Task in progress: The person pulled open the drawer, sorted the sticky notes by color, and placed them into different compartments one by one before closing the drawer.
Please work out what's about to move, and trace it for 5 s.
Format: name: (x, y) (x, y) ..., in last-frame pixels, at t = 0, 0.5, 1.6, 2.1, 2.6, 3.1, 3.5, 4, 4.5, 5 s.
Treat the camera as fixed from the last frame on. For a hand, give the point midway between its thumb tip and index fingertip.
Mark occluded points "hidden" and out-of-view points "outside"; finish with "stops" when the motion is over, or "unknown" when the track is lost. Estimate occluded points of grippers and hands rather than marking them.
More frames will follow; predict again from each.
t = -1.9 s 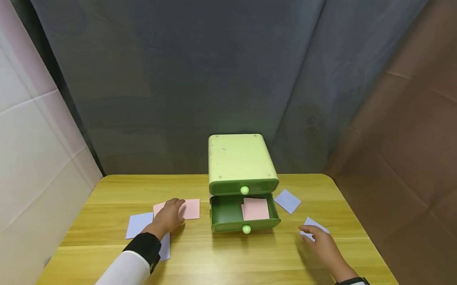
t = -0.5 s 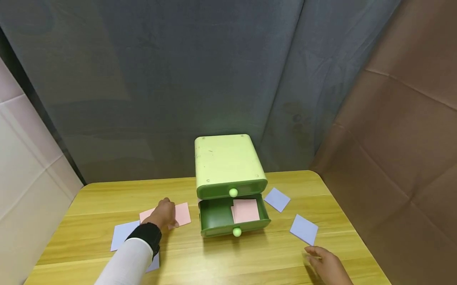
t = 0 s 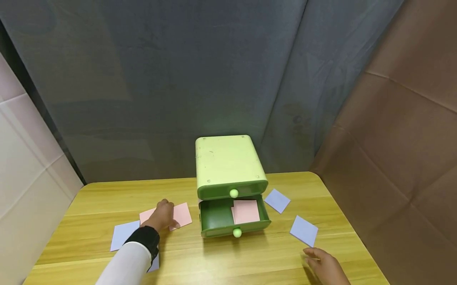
pink sticky note pad: (181, 215) (181, 215) (181, 215) (181, 216) (181, 218) (179, 220) (176, 220) (173, 219) (184, 216) (206, 212)
left hand: (181, 220) (183, 216) (182, 213) (182, 213) (181, 215) (181, 218) (177, 218) (174, 217) (183, 218) (203, 216)
right hand: (309, 256) (306, 256) (302, 256) (302, 255) (301, 255) (299, 251) (297, 248) (287, 250) (281, 253) (280, 255)

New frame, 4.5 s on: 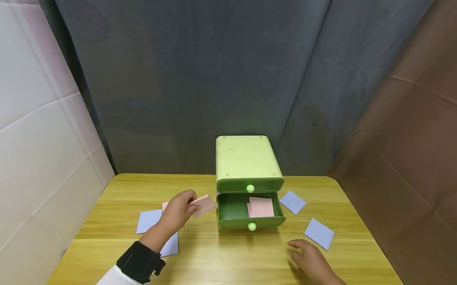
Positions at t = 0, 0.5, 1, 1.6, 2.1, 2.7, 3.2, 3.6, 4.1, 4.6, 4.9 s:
pink sticky note pad: (203, 206) (223, 203) (232, 205) (236, 209) (239, 210) (240, 211) (239, 210) (238, 210) stops
left hand: (202, 207) (221, 206) (233, 207) (237, 210) (240, 212) (243, 210) (243, 209) (240, 209) (217, 208) (189, 211) (182, 209)

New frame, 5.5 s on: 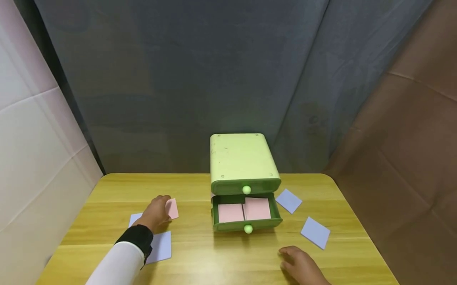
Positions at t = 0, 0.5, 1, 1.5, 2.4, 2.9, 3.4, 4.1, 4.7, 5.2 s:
pink sticky note pad: (171, 209) (170, 208) (169, 208) (168, 208) (167, 208) (170, 206) (170, 210) (178, 214) (203, 217) (230, 212)
left hand: (175, 210) (176, 210) (175, 210) (175, 210) (176, 209) (178, 204) (176, 202) (183, 211) (200, 213) (222, 209)
right hand: (285, 259) (274, 258) (257, 259) (246, 260) (242, 265) (246, 266) (249, 267) (258, 268) (276, 266) (290, 267)

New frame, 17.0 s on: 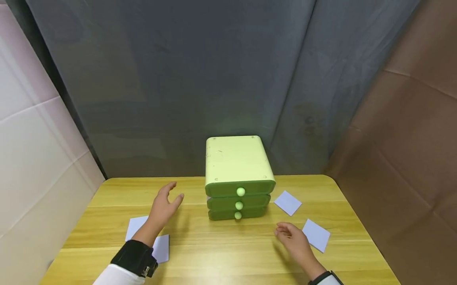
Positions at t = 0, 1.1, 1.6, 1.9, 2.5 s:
left hand: (184, 188) (208, 207) (214, 202) (217, 200) (219, 197)
right hand: (282, 228) (257, 233) (248, 225) (243, 222) (240, 218)

